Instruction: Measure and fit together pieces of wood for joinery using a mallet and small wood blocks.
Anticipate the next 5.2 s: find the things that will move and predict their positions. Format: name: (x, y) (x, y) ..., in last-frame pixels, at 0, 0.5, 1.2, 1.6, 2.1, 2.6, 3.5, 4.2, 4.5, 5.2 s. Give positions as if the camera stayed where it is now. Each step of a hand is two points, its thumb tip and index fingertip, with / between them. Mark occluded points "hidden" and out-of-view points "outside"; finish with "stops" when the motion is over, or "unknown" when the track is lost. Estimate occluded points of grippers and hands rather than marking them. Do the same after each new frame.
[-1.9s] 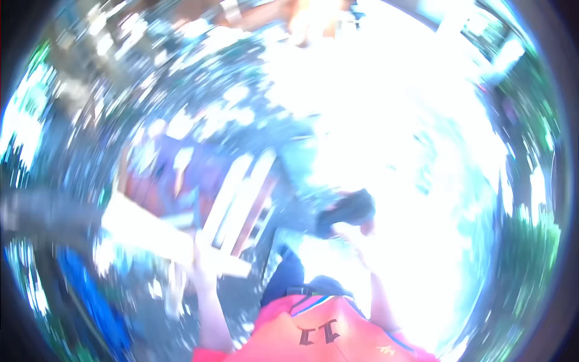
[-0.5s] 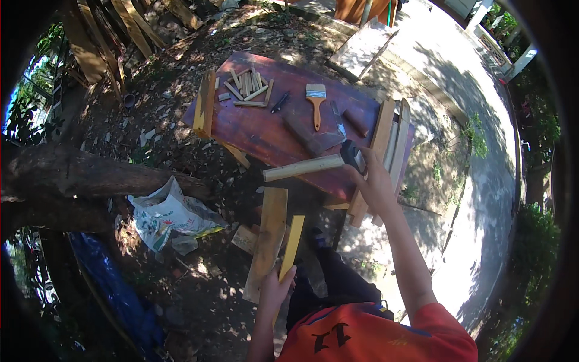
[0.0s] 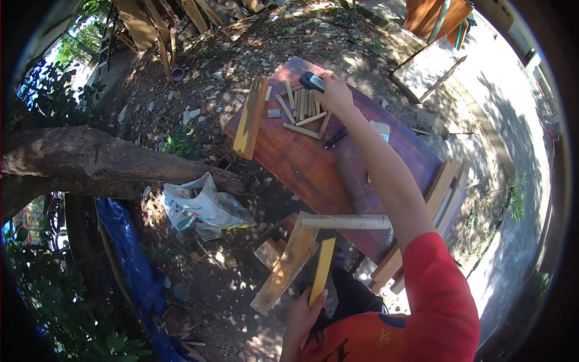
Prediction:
small black device with white label: (313, 81) (298, 64) (304, 69) stops
long yellow wooden slat: (321, 271) (279, 282) (292, 172) (359, 202) (322, 240) (305, 275) (346, 291) (339, 323) hidden hidden
low wooden stool: (286, 262) (286, 262) (286, 262) (286, 262) (302, 246) (306, 234) (266, 244) hidden hidden hidden
left hand: (328, 292)/(321, 294) (294, 294)/(289, 302) (309, 183)/(312, 191) (295, 197)/(302, 208) (290, 244)/(290, 242) (316, 261)/(324, 257) (271, 265)/(287, 250) (271, 200)/(268, 197) (240, 208)/(237, 203) (285, 173)/(280, 172)
right hand: (314, 92)/(324, 78) (304, 72)/(304, 53) (292, 272)/(306, 250) (316, 281)/(330, 278) (314, 302)/(323, 301) (309, 320)/(319, 316) (352, 329)/(358, 323) (333, 322)/(334, 328) (325, 316)/(322, 320) (313, 308)/(312, 311)

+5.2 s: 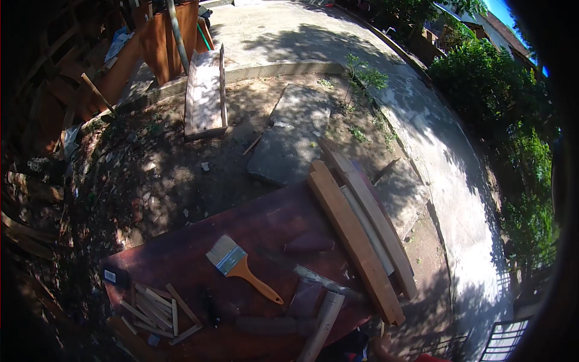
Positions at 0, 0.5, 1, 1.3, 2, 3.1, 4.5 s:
long yellow wooden slat: hidden hidden (375, 305) (370, 297) (426, 230) (363, 279) (293, 322)
left hand: (224, 321)/(220, 323) (236, 320)/(231, 322) (235, 349)/(230, 350) (238, 358)/(232, 358) outside outside outside
right hand: (379, 338)/(380, 339) (388, 317)/(390, 317) (377, 321)/(380, 319) (375, 317)/(378, 312) (420, 273)/(427, 263) (389, 317)/(406, 295) (355, 340)/(356, 328)

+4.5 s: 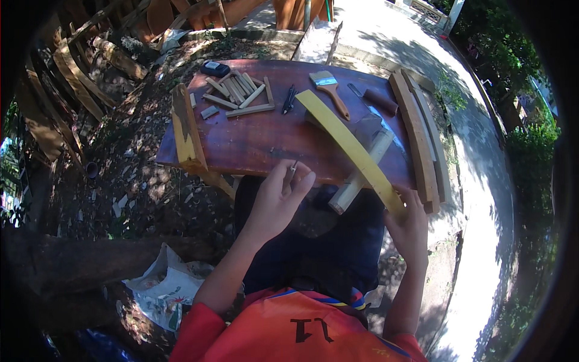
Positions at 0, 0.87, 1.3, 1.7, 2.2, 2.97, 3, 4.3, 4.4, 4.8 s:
long yellow wooden slat: (351, 147) (231, 115) (189, 122) (194, 127) (216, 122) (239, 118) (239, 118) (198, 140) (194, 143) (200, 136)
thin chisel with wooden handle: (290, 176) hidden hidden hidden hidden (297, 187) (301, 189) (326, 180) (322, 181) (302, 192)
left hand: (314, 177)/(307, 175) (242, 163)/(260, 199) (217, 177)/(230, 209) (219, 172)/(233, 204) (256, 176)/(264, 197) (287, 158)/(301, 178) (292, 157)/(306, 176) (256, 167)/(274, 168) (245, 179)/(263, 181) (199, 193)/(212, 186)
right hand: (391, 212)/(399, 187) (295, 157)/(291, 127) (228, 151)/(225, 117) (233, 155)/(224, 116) (281, 173)/(283, 124) (305, 221)/(307, 200) (306, 219)/(308, 201) (322, 206)/(310, 207) (319, 208)/(307, 208) (302, 220)/(291, 220)

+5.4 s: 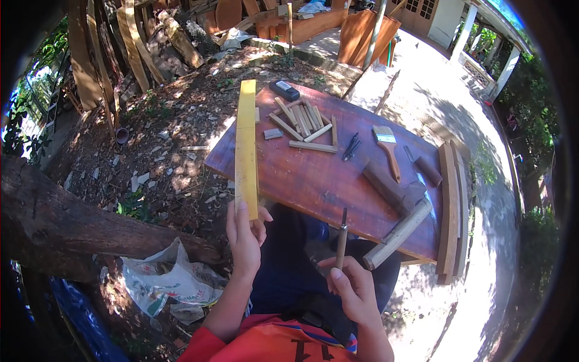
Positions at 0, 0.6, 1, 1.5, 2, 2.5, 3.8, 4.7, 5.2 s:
long yellow wooden slat: (246, 149) (256, 142) stops
thin chisel with wooden handle: (342, 243) (377, 240) (369, 235) (414, 219) (407, 213) (408, 213) (422, 232) (408, 204) (384, 215)
pale rounded wood piece marked M: (398, 234) (398, 234) (398, 234) (398, 234) (403, 229) (394, 228) (394, 215) (388, 196) (368, 209)
left hand: (244, 202)/(257, 197) (298, 225)/(311, 221) (314, 231)/(324, 235) (361, 224)/(363, 226) (388, 266)/(403, 229) (368, 243)/(385, 223) (384, 244)/(385, 217) (367, 253)/(371, 224) (363, 237)/(371, 221)
right hand: (336, 270)/(325, 263) (362, 265)/(352, 258) (366, 264)/(363, 250) (410, 240)/(408, 231) (406, 230)/(405, 224) (408, 229)/(406, 223) (397, 239)/(408, 237) (393, 232)/(409, 216) (390, 233)/(400, 219)

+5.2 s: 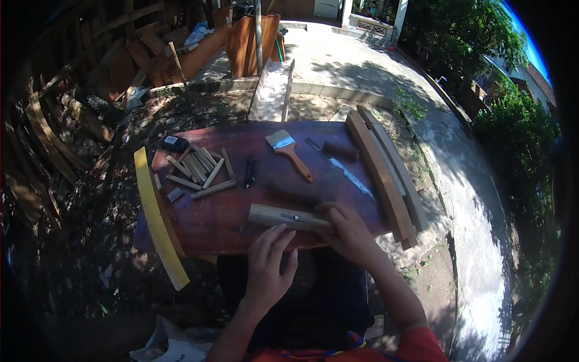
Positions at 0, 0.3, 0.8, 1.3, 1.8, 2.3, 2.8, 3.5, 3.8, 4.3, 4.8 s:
thin chisel with wooden handle: (308, 220) (369, 206) (410, 171) (293, 217) (288, 230) (286, 238) (283, 272) (249, 241) (244, 232) (270, 218) (288, 206)
pale rounded wood piece marked M: (294, 219) (302, 222) (302, 222) (302, 222) (307, 224) (322, 227) (297, 249) (261, 226) (274, 238) (288, 231) (284, 229)
left hand: (295, 252)/(292, 235) (349, 268)/(352, 248) (362, 262)/(360, 234) (324, 237)/(327, 210) (304, 233)/(294, 206) (306, 242)/(296, 219) (317, 266)/(298, 250) (266, 230)/(251, 221) (262, 231)/(240, 213) (280, 218)/(274, 199) (308, 206)/(308, 189)
right hand: (323, 233)/(324, 216) (350, 225)/(360, 223) (383, 200)/(393, 199) (326, 237)/(319, 217) (369, 231)/(369, 212) (370, 229)/(371, 205) (306, 184)/(294, 167) (285, 271)/(289, 224) (298, 272)/(300, 231) (313, 253)/(317, 217) (323, 213)/(327, 186)

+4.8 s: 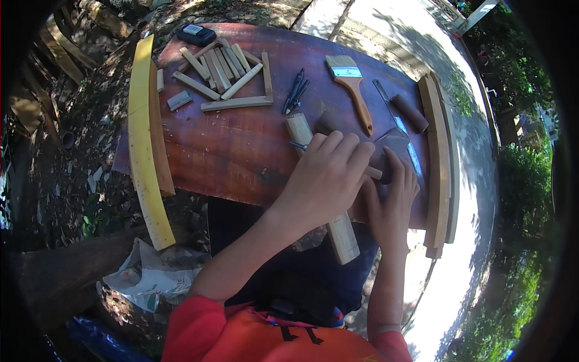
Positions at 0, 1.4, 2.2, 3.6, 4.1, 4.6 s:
thin chisel with wooden handle: (337, 160) (350, 110) (344, 100) (338, 99) (344, 101) (354, 103)
dark brown wooden mallet: (348, 136) (434, 158) (433, 157) (429, 124) (407, 164) (407, 212)
left hand: (362, 170)/(373, 150) (383, 107)/(371, 94) (370, 101)/(364, 85) (364, 95)/(357, 90) (373, 101)/(367, 89) (380, 108)/(375, 98)
right hand: (369, 181)/(388, 152) (441, 185)/(429, 172) (438, 184)/(427, 173) (430, 150)/(427, 131) (421, 189)/(411, 169) (404, 237)/(395, 213)

